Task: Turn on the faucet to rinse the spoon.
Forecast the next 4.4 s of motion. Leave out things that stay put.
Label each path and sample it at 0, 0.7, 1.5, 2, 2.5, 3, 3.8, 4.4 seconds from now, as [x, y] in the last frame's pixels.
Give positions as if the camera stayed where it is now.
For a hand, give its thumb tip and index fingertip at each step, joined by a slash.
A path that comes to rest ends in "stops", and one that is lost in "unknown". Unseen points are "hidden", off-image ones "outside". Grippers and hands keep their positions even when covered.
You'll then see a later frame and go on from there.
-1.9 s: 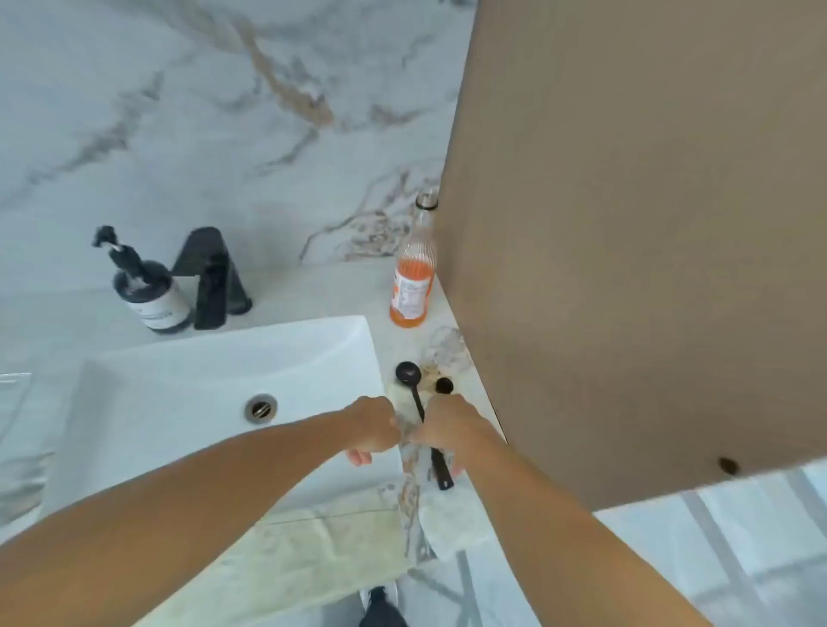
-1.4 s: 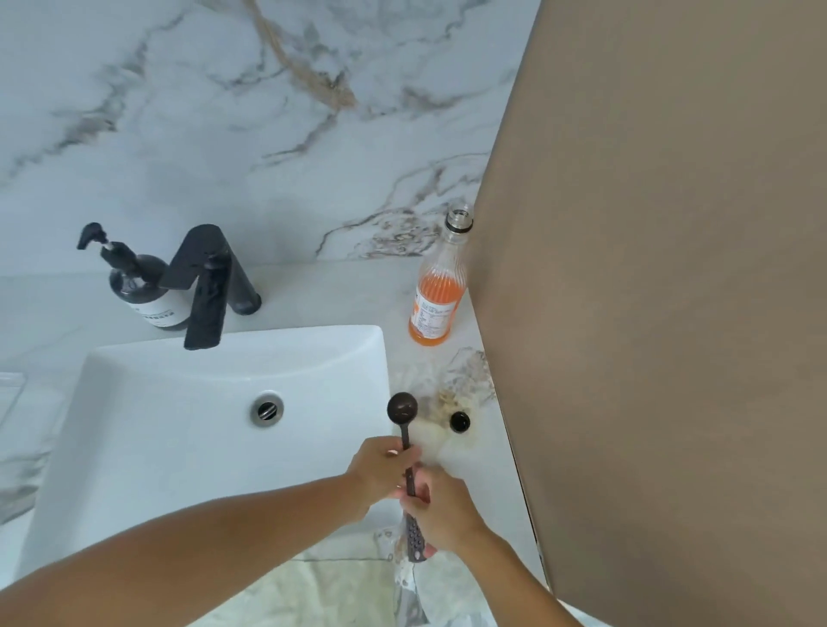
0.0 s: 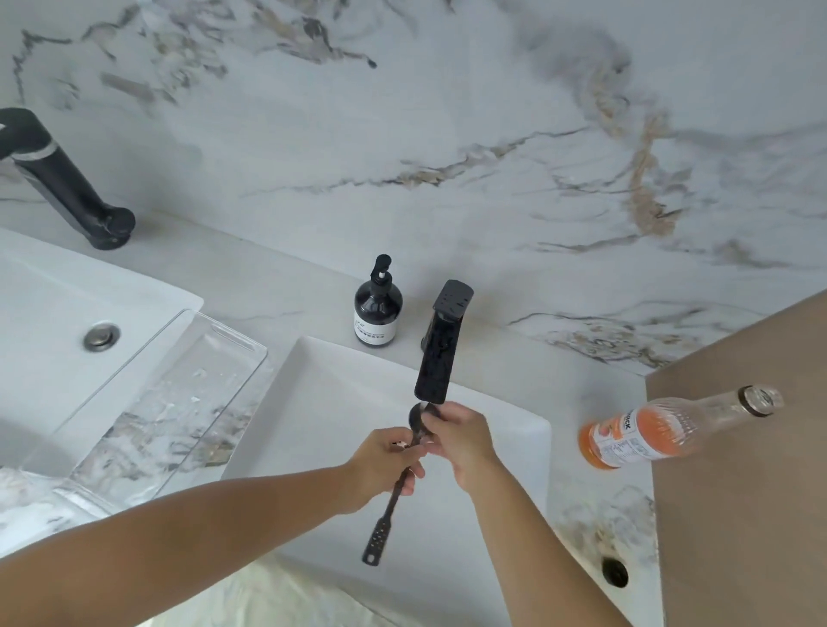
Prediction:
dark brown long-handled spoon: [398, 485] [399, 476] [454, 458] [438, 472] [457, 461] [431, 466] [433, 476] [388, 443]
left hand: [424, 447]/[423, 460] [414, 414]/[427, 420] [420, 416]/[430, 415] [416, 413]/[425, 411] [408, 436]/[425, 436] [416, 412]/[431, 402] [434, 407]/[442, 405] [429, 417]/[415, 434]
right hand: [424, 422]/[420, 418] [420, 407]/[424, 394] [442, 428]/[451, 460] [422, 433]/[427, 469] [447, 433]/[460, 462] [426, 417]/[423, 448] [431, 435]/[427, 462] [428, 417]/[424, 407]

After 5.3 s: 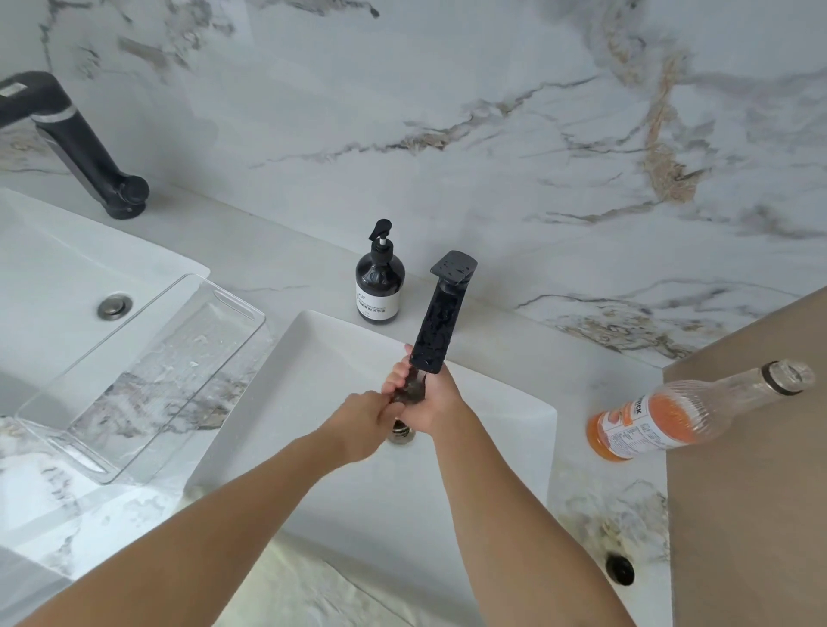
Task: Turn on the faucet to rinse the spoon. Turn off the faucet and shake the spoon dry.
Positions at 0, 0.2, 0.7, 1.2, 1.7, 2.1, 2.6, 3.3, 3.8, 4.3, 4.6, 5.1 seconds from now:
dark brown long-handled spoon: [375, 427] [376, 428] [367, 435] [371, 444] [404, 389] [455, 377] [423, 385] [389, 421] [373, 440] [370, 427] [375, 440] [380, 456]
left hand: [392, 403]/[385, 426] [386, 403]/[384, 410] [387, 398]/[389, 424] [393, 415]/[396, 441] [383, 394]/[381, 408] [412, 371]/[423, 376] [388, 403]/[394, 391] [367, 449]/[385, 455] [355, 458]/[354, 481] [349, 443]/[345, 466] [355, 453]/[351, 475] [354, 473]/[352, 501]
right hand: [403, 355]/[410, 368] [408, 360]/[408, 362] [403, 368]/[400, 364] [437, 356]/[417, 358] [472, 366]/[468, 358] [531, 369]/[530, 362] [494, 373]/[489, 365] [423, 368]/[415, 371] [397, 387]/[398, 389] [408, 371]/[418, 390] [487, 326]/[471, 276] [462, 387]/[452, 398]

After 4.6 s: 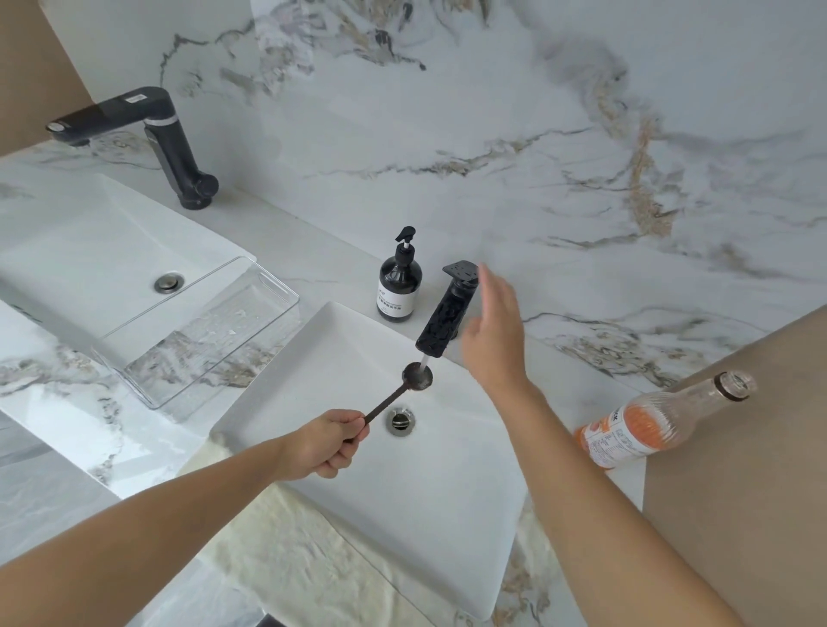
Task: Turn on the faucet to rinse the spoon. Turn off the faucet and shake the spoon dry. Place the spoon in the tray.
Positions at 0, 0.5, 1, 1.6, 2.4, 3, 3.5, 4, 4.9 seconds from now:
dark brown long-handled spoon: [377, 410] [380, 419] [446, 395] [443, 332] [456, 326] [435, 336] [374, 364] [312, 343] [203, 337]
left hand: [359, 420]/[353, 434] [356, 432]/[352, 450] [430, 419]/[421, 441] [434, 362]/[447, 399] [435, 355]/[453, 360] [404, 380]/[407, 375] [324, 402]/[334, 385] [268, 370]/[280, 369] [175, 360]/[173, 365]
right hand: [485, 320]/[475, 277] [458, 370]/[448, 381] [487, 272]/[469, 301] [412, 318]/[434, 336] [442, 342]/[449, 336] [431, 333]/[434, 322] [382, 353]/[389, 354] [314, 333]/[318, 330] [209, 328]/[205, 332]

